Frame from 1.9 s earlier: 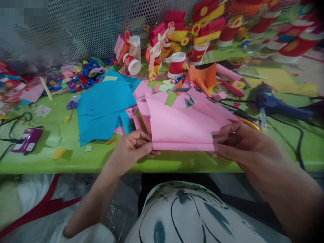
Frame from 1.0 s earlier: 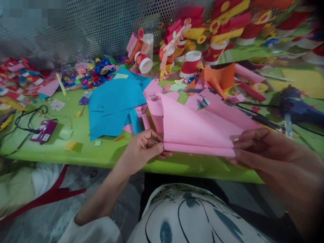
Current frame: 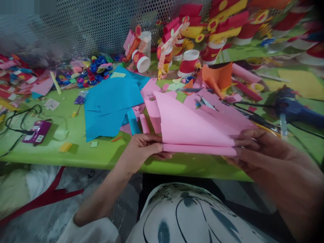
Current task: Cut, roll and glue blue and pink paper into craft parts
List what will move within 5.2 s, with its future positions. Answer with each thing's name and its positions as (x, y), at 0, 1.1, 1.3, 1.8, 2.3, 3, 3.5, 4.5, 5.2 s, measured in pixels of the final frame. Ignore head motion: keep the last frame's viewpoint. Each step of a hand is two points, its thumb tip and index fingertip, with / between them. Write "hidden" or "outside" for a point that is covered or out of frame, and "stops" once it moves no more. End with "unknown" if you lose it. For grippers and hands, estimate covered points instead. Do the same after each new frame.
left hand: (168, 145)/(169, 142) (167, 161)/(167, 138) (167, 159)/(164, 137) (166, 153)/(158, 130) (166, 148)/(159, 124) (186, 163)/(179, 131) (204, 153)/(194, 143) (203, 148)/(192, 137) (208, 150)/(196, 142)
right hand: (232, 149)/(239, 136) (230, 153)/(235, 140) (231, 153)/(237, 139) (235, 150)/(241, 136) (242, 150)/(244, 138) (236, 151)/(241, 140) (244, 151)/(247, 141) (221, 149)/(227, 129) (211, 154)/(215, 126)

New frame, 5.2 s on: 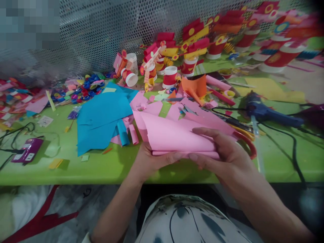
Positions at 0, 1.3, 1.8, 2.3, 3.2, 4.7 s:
pink paper sheet with rolled edge: (178, 136) (181, 133) (177, 133) (191, 123) (187, 126) (177, 128)
small pink paper roll: (134, 134) (134, 134) (134, 134) (134, 134) (137, 134) (158, 150)
left hand: (186, 154)/(178, 148) (182, 158)/(175, 140) (177, 153)/(169, 141) (179, 152)/(173, 143) (132, 133)/(139, 129) (155, 150)/(150, 141)
right hand: (189, 158)/(193, 131) (195, 150)/(199, 127) (197, 146)/(201, 122) (209, 137)/(215, 122) (200, 144)/(201, 133) (186, 145)/(187, 138)

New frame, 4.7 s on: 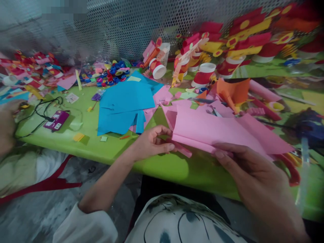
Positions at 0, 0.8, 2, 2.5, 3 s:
pink paper sheet with rolled edge: (205, 131) (209, 134) (213, 127) (210, 128) (210, 128)
small pink paper roll: (180, 149) (180, 149) (187, 138) stops
left hand: (178, 148)/(172, 138) (173, 152)/(170, 145) (191, 142)/(180, 130) (193, 136)/(180, 131) (186, 131)/(178, 132)

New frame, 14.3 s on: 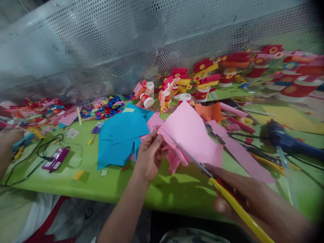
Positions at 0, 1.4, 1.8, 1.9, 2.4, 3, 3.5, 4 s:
pink paper sheet with rolled edge: (187, 134) (188, 141) (188, 143) (189, 141) (185, 142) (181, 141) stops
scissors with red and yellow handles: (211, 178) (212, 175) (212, 177) (211, 176) (211, 175) (213, 173) stops
left hand: (165, 135)/(161, 133) (165, 140)/(163, 133) (163, 141)/(139, 120) (163, 142)/(140, 121) (165, 144)/(146, 122) (161, 139)/(159, 134) (164, 141)/(151, 127) (164, 144)/(151, 124)
right hand: (209, 194)/(202, 177) (205, 193)/(202, 160) (207, 191)/(203, 163) (206, 192)/(203, 163) (210, 178)/(200, 161) (205, 187)/(203, 156) (212, 183)/(210, 154) (216, 179)/(214, 153)

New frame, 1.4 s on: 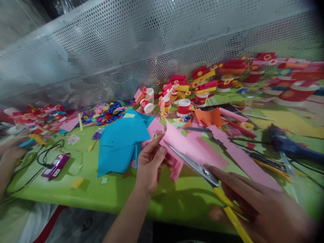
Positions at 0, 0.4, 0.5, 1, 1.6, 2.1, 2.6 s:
pink paper sheet with rolled edge: (188, 147) (189, 149) (189, 147) (185, 148) (181, 147) stops
left hand: (165, 147)/(163, 139) (163, 148)/(139, 127) (164, 149)/(140, 127) (165, 151)/(146, 128) (161, 146)/(159, 140) (164, 148)/(151, 133) (164, 151)/(151, 130)
right hand: (209, 203)/(204, 167) (211, 200)/(205, 170) (210, 201)/(204, 170) (213, 186)/(202, 168) (208, 196)/(205, 163) (216, 191)/(212, 161) (219, 187)/(215, 160)

